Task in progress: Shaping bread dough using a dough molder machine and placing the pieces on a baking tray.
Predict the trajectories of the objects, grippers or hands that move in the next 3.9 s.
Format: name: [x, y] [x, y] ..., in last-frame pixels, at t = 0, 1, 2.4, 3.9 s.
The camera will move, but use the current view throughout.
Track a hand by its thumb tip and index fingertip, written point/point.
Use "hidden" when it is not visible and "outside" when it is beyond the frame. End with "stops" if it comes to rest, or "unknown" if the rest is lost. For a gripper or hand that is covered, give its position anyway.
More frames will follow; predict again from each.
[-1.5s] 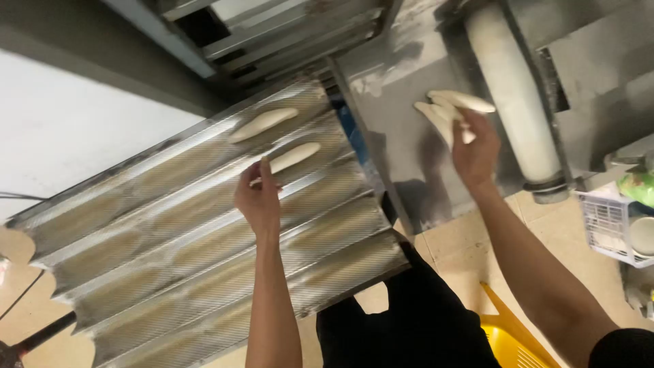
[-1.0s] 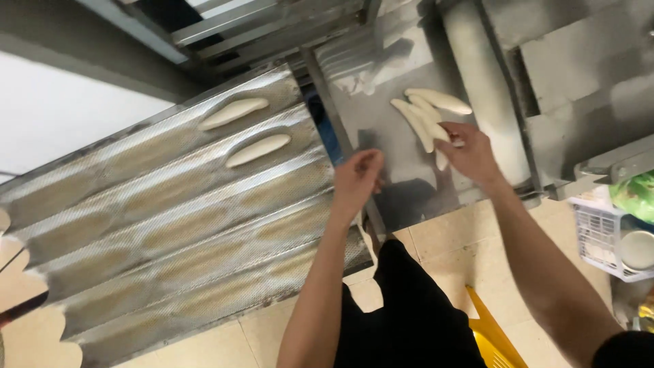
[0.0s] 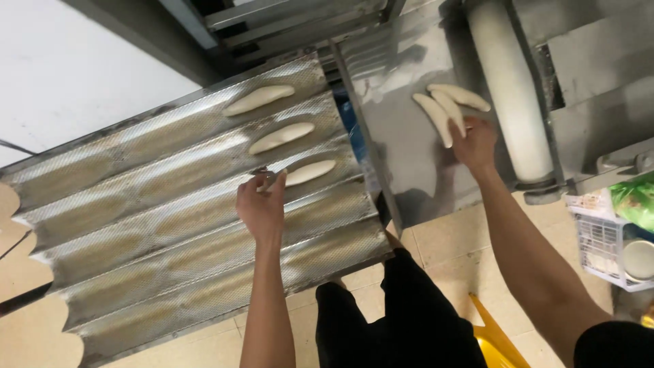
elongated dough piece: [450, 110] [312, 207] stops
elongated dough piece: [461, 96] [461, 96] [455, 93] [144, 142]
left hand: [286, 175]/[268, 176] [288, 213]/[278, 213] [336, 211]/[332, 204] [254, 142]/[250, 132]
right hand: [455, 120]/[463, 121] [362, 180]/[361, 168] [458, 106]/[469, 82] [353, 105]/[347, 82]

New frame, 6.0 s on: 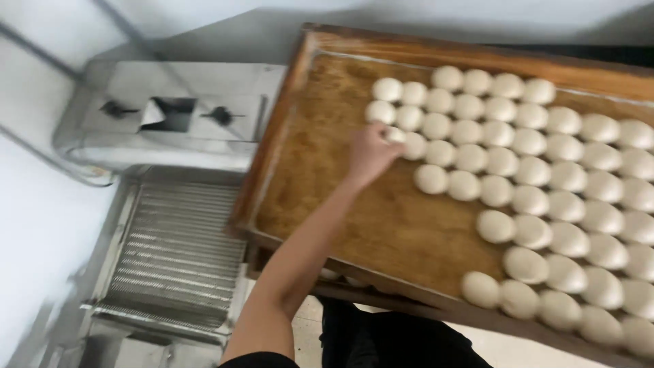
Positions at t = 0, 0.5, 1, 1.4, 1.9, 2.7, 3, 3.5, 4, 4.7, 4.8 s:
round dough ball: [392, 135] [184, 156] [159, 125] [151, 121] hidden hidden hidden hidden hidden hidden hidden
round dough ball: hidden [186, 191] [184, 153] [182, 151] [157, 124] hidden hidden hidden hidden hidden hidden
round dough ball: [539, 91] hidden hidden hidden hidden [544, 96] [541, 93] [285, 74] [165, 127] hidden hidden
round dough ball: [387, 90] [387, 90] hidden hidden hidden [398, 98] [352, 117] [259, 154] [182, 173] [164, 132] [162, 122]
round dough ball: [381, 112] [381, 112] [381, 112] [381, 112] [381, 112] [381, 112] [362, 127] [279, 124] [175, 150] hidden hidden
left hand: [403, 144]/[389, 137] [177, 161]/[186, 152] [151, 137]/[176, 130] [153, 156]/[174, 132] [158, 154]/[184, 136] [401, 111]/[392, 95] [379, 98]/[374, 101] [278, 133]/[270, 118] [154, 154]/[178, 145] [148, 146]/[172, 124] [143, 146]/[168, 126]

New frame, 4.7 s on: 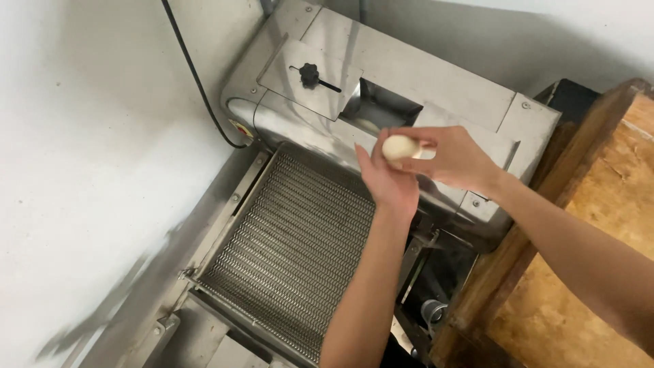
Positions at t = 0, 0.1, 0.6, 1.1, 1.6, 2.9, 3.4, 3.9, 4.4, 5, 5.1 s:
round dough ball: [400, 148] [399, 133] hidden hidden hidden hidden hidden hidden hidden hidden hidden
left hand: [357, 149]/[391, 130] [355, 149]/[384, 128] [338, 272]/[365, 251] outside outside outside outside outside outside outside outside
right hand: [400, 158]/[394, 134] [393, 143]/[392, 119] [533, 153]/[521, 141] outside outside outside outside outside outside outside outside

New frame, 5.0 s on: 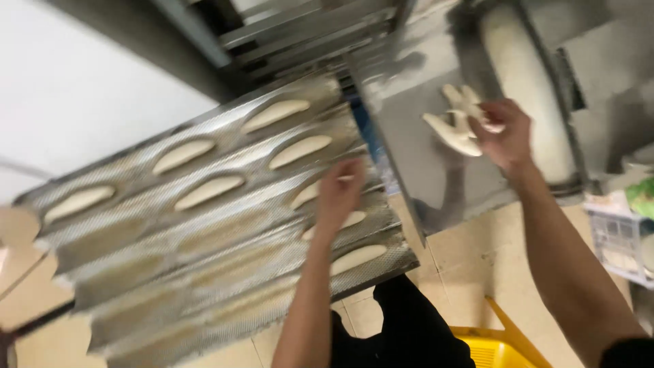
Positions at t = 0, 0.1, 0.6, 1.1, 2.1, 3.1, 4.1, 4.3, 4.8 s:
elongated dough piece: [480, 114] [461, 118] [228, 225] stops
elongated dough piece: hidden hidden hidden [478, 111] [253, 255] [244, 259] stops
elongated dough piece: [451, 135] [451, 135] [451, 135] [451, 135] [451, 135] [416, 168] [250, 304] stops
elongated dough piece: hidden hidden hidden [457, 123] [457, 123] [457, 123] [449, 140] [448, 130] [179, 235]
left hand: [361, 170]/[356, 160] [385, 171]/[373, 152] [210, 228]/[217, 224] [227, 221]/[213, 221] [224, 267]/[228, 262] [374, 212]/[368, 192] [288, 246]/[283, 235] [352, 197]/[348, 186] [192, 211]/[212, 195]
right hand: [468, 120]/[477, 109] [458, 128]/[463, 120] [235, 242]/[227, 223] [473, 123]/[482, 110] [251, 272]/[250, 253] [424, 173]/[419, 158] [457, 143]/[459, 129] [460, 135]/[455, 124] [240, 206]/[246, 191]

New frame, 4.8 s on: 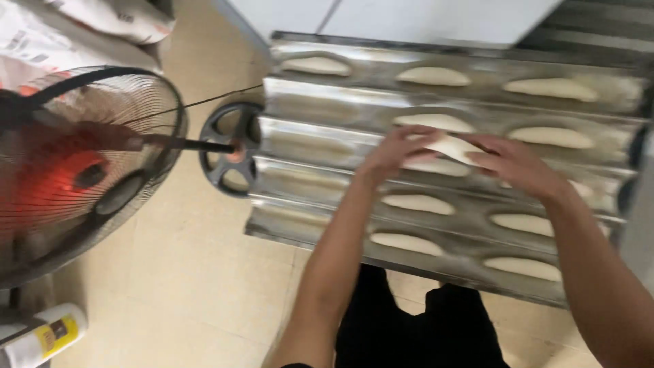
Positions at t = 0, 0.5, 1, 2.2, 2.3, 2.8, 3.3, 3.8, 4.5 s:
elongated dough piece: [450, 147] [295, 97] [397, 166] hidden hidden hidden hidden hidden hidden
left hand: [433, 133]/[439, 130] [295, 95]/[287, 93] outside outside outside unknown
right hand: [472, 155]/[469, 145] [340, 118]/[338, 101] outside unknown

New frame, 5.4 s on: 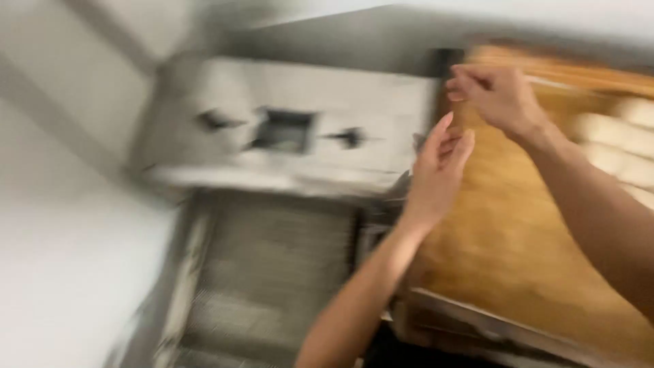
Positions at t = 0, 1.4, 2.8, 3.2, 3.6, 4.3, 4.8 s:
round dough ball: hidden [483, 204] [293, 140] hidden hidden hidden hidden
left hand: [454, 139]/[444, 120] [521, 185]/[499, 157] [256, 188]/[272, 159] [259, 281]/[281, 250] outside outside outside
right hand: [458, 75]/[452, 74] [512, 93]/[483, 89] [289, 148]/[284, 128] [374, 133]/[371, 129] [337, 354]/[328, 335] outside outside

